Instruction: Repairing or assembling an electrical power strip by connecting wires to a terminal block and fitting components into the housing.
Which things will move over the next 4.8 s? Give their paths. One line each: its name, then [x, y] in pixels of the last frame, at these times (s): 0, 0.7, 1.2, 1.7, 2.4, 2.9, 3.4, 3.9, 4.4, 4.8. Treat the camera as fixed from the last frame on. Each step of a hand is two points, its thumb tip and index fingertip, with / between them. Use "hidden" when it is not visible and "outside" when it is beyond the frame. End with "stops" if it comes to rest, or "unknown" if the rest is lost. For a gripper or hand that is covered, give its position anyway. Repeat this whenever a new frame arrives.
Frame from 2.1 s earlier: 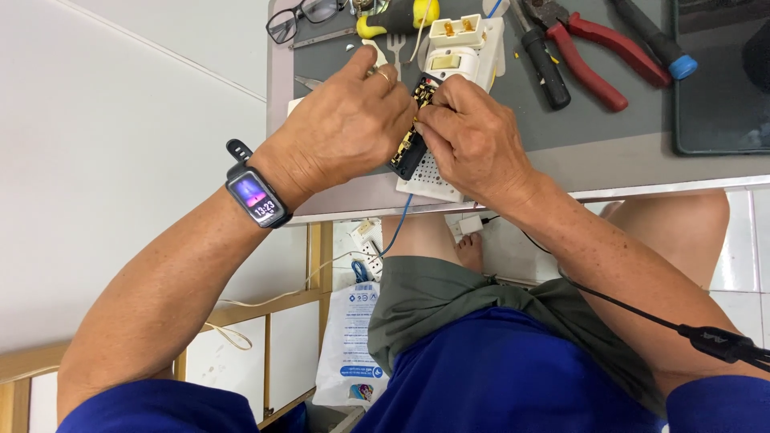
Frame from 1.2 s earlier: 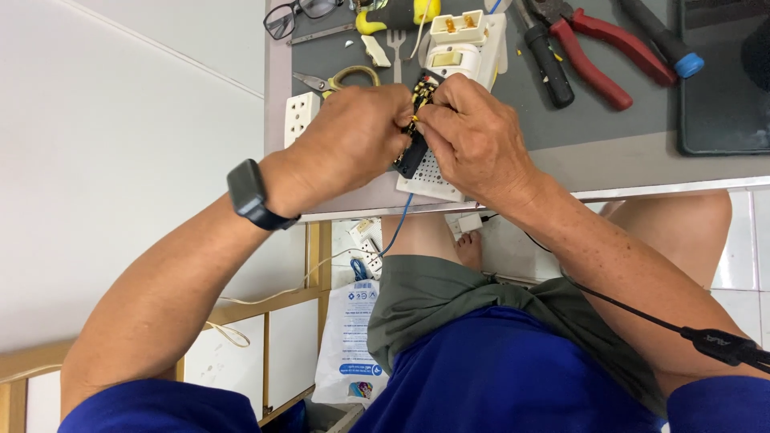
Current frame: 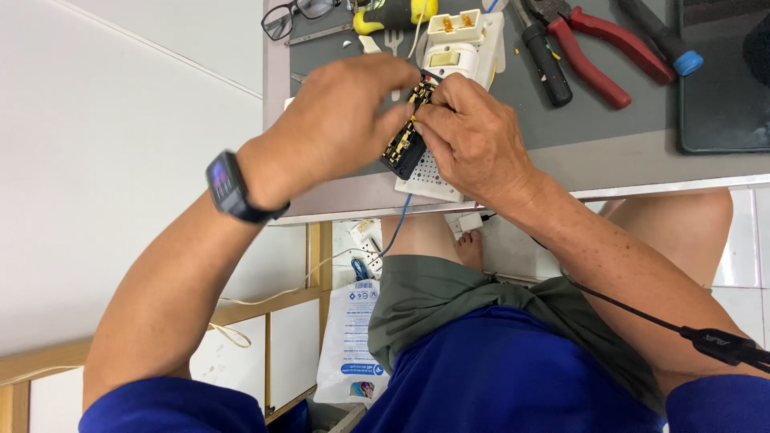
black socket block with brass contacts: [411, 130] [407, 128] [405, 126] [405, 138] [402, 124] [397, 134] [396, 131] [398, 127] [397, 128] [395, 134]
pair of yellow wires: [413, 118] [411, 116] [412, 113] hidden hidden [396, 153] [400, 149] stops
left hand: [406, 106]/[407, 97] [405, 104]/[382, 136] [394, 81]/[371, 122] [394, 109]/[366, 129] [423, 172]/[387, 112] [408, 168]/[383, 119] [406, 172]/[380, 130] [406, 168]/[382, 131] [385, 155]/[391, 145] [393, 153]/[402, 151]
right hand: [423, 111]/[428, 114] [421, 108]/[427, 113] [422, 107]/[421, 109] [414, 109]/[407, 113] [405, 123]/[400, 122] [399, 149]/[397, 143] [403, 144]/[404, 143] [408, 145]/[405, 137] [407, 140]/[404, 138] [405, 139]/[399, 138]

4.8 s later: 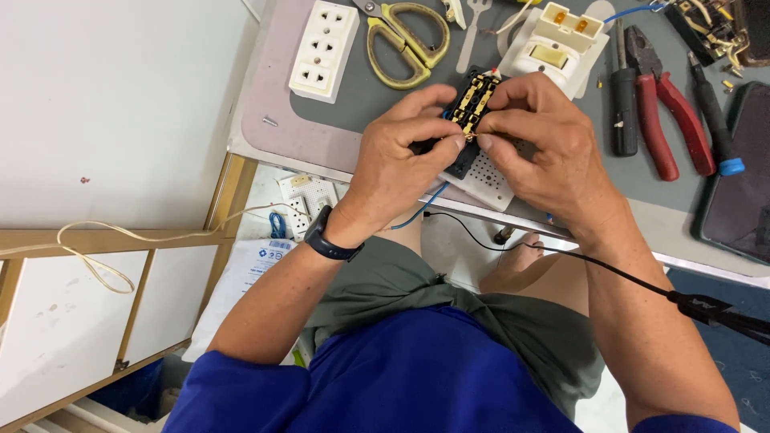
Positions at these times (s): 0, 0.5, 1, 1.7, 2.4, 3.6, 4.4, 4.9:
left hand: [457, 137]/[466, 139] [458, 142]/[463, 148] [453, 148]/[455, 163] [454, 140]/[441, 158] [458, 133]/[447, 143] [463, 137]/[461, 143] [464, 143]/[471, 138] [455, 133]/[437, 140]

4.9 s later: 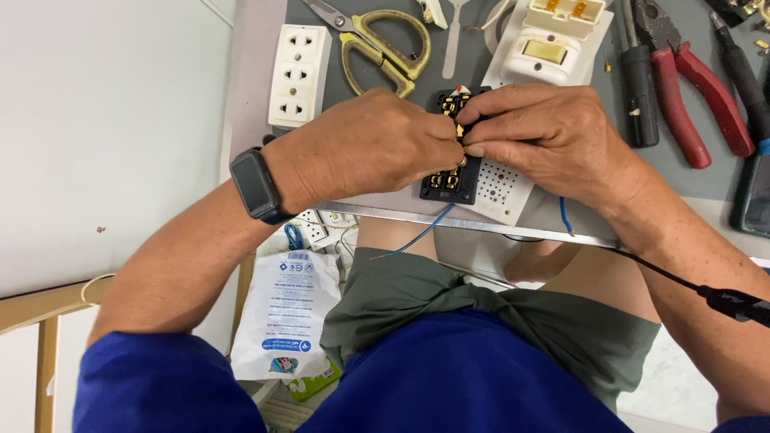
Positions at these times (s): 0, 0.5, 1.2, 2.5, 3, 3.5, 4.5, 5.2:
small black screwdriver: hidden hidden hidden hidden [405, 122] [396, 179] [422, 208] [412, 199]
left hand: [446, 150]/[428, 160] [452, 147]/[449, 155] [440, 150]/[453, 159] outside [430, 121]/[401, 102] [413, 184]/[399, 174] [431, 199]/[427, 190] [429, 191]/[429, 178]

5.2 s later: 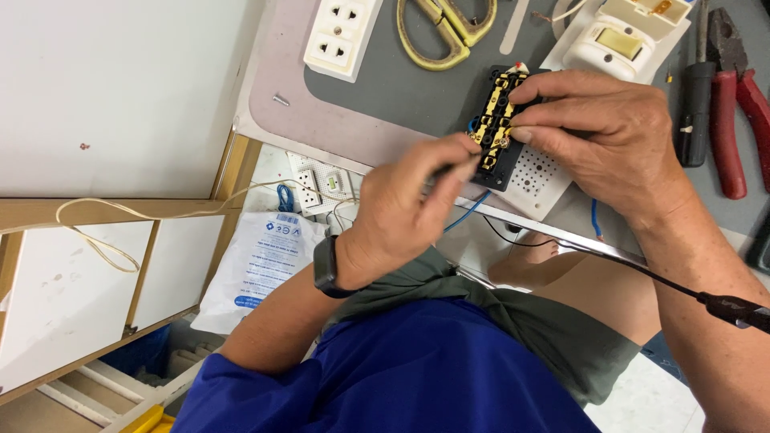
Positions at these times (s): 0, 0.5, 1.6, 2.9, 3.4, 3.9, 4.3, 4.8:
black socket block with brass contacts: [499, 126] [495, 128] [505, 88] [494, 131] [500, 137] [501, 137] [502, 141] [503, 150]
small black screwdriver: [444, 172] [459, 100] [554, 113] [459, 112] [488, 92] hidden hidden hidden
left hand: [464, 166]/[467, 153] [486, 107]/[471, 107] [550, 123]/[536, 115] [488, 117]/[468, 118] [529, 94]/[478, 105] [496, 105]/[500, 96] [494, 117]/[515, 109] [511, 111]/[530, 102]
right hand: [515, 126]/[515, 121] [515, 127]/[513, 123] [527, 130]/[528, 143] [513, 129]/[511, 124] stops

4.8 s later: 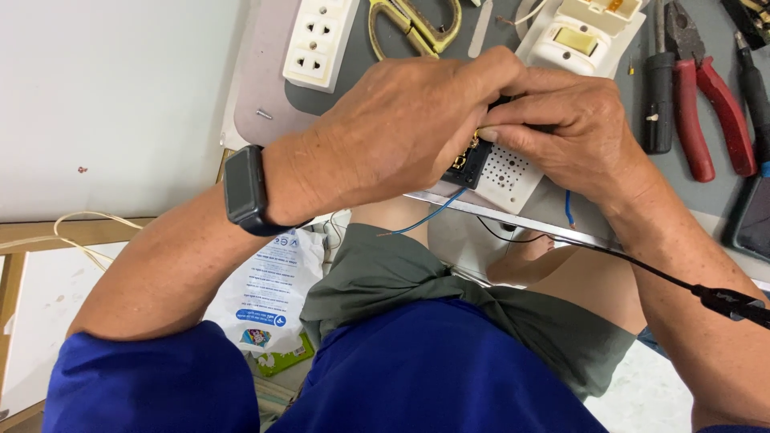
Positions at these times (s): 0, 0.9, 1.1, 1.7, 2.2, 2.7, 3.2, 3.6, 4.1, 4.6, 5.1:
black socket block with brass contacts: [474, 144] [468, 133] [467, 129] [469, 130] [471, 138] [473, 151] [469, 129] [466, 130] [470, 140] [470, 147] [472, 154]
small black screwdriver: hidden hidden hidden hidden hidden [457, 114] [442, 98] [443, 104] hidden hidden hidden
left hand: [474, 106]/[489, 96] [470, 99]/[478, 80] [460, 98]/[458, 89] [478, 127]/[473, 128] [470, 105]/[468, 101] [483, 103]/[452, 115] [470, 96]/[456, 117] [464, 103]/[450, 122] [478, 100]/[457, 119] [474, 112]/[473, 111] [488, 108]/[501, 93]

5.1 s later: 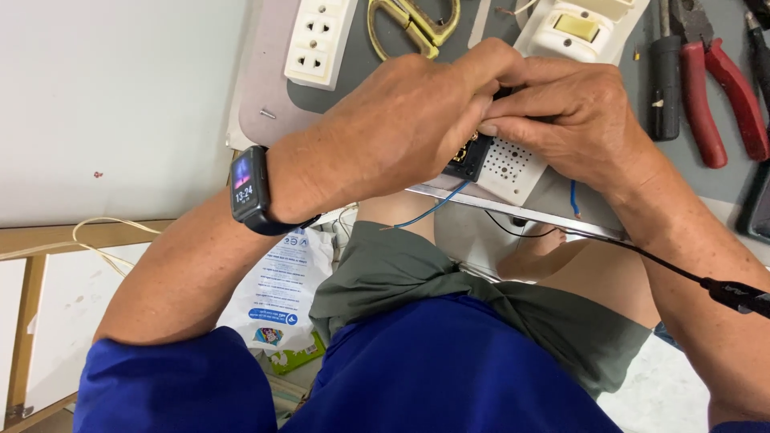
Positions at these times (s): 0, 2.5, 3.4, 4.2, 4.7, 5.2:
black socket block with brass contacts: [473, 147] [497, 102] [514, 87] [514, 91] [526, 102] [510, 89]
white perforated panel with switch and fuse holder: [564, 55] [564, 55] [565, 60] [568, 51] [577, 50] [557, 35]
pair of yellow wires: hidden [527, 122] [533, 95] [554, 111] [574, 108] [587, 98]
blue wire: [573, 196] [573, 196] [647, 144] [536, 180] [551, 174] [549, 164]
left hand: [486, 100]/[498, 84] [486, 152]/[465, 66] [529, 162]/[520, 49] [500, 156]/[499, 64] [526, 166]/[515, 61] [546, 130]/[513, 44]
right hand: [482, 122]/[473, 114] [742, 251]/outside [655, 158]/[638, 169] [561, 113]/[560, 111] [585, 94]/[587, 76] [620, 88]/[595, 93]

